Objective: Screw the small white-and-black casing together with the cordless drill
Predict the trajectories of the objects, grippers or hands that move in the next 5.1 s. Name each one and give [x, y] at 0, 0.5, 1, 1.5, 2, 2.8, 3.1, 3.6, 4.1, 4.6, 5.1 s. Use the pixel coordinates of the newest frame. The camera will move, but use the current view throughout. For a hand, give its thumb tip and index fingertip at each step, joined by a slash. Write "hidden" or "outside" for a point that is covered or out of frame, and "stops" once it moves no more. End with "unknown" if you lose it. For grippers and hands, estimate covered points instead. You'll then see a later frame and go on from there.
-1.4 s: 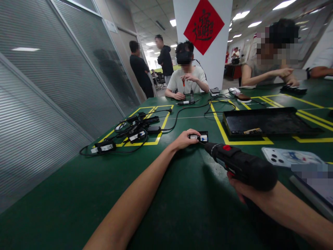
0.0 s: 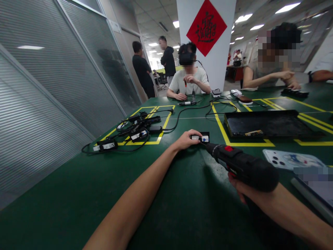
black cordless drill: [246, 168] [245, 167] [246, 168] [244, 168] [245, 167] [245, 167] [245, 167] [240, 175] [212, 180] [195, 182] [201, 197]
right hand: [234, 177]/[228, 170] [233, 177]/[228, 162] [233, 177]/[229, 169] [232, 178]/[229, 155] [232, 177]/[232, 152] [232, 177]/[226, 156] [232, 176]/[228, 154] [230, 192]/[226, 154] [212, 195]/[217, 156] [188, 199]/[198, 163] [206, 141]/[206, 135]

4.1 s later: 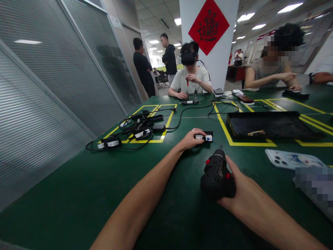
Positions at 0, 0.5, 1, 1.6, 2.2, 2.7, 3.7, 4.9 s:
black cordless drill: [217, 178] [200, 180] [207, 195] stops
small white module: [204, 138] [208, 140] [206, 139] [209, 140] [206, 139] [206, 140] [207, 140] [214, 132]
small black casing: [207, 134] [210, 135] [208, 135] [210, 135] [207, 135] [206, 135] [210, 135] [94, 183]
left hand: [203, 142]/[207, 136] [206, 143]/[210, 138] [205, 144]/[206, 133] [206, 144]/[208, 137] [179, 148]/[181, 140] [147, 156]/[156, 148] [205, 146]/[209, 136] [98, 163]/[90, 161]
right hand: [218, 192]/[221, 155] [193, 196]/[203, 161] [210, 140]/[210, 134] [213, 140]/[213, 136] [213, 141]/[213, 136] [213, 141]/[214, 136] [209, 141]/[209, 136] [216, 135]/[217, 129]

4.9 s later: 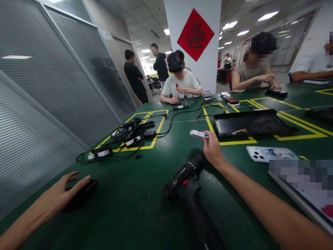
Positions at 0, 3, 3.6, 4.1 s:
small white module: [199, 134] hidden [84, 179] [81, 184]
right hand: [201, 137]/[202, 131] [187, 153]/[186, 148] unknown

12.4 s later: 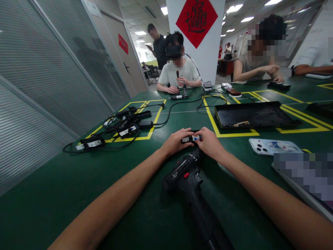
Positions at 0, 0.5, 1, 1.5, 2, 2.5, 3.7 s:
black cordless drill: [190, 188] [190, 188] [190, 188] [190, 188] [190, 188] [190, 188] [250, 153]
left hand: [192, 146]/[194, 135] [192, 144]/[195, 135] [191, 137]/[196, 136] [190, 139]/[196, 137] [190, 140]/[195, 137] stops

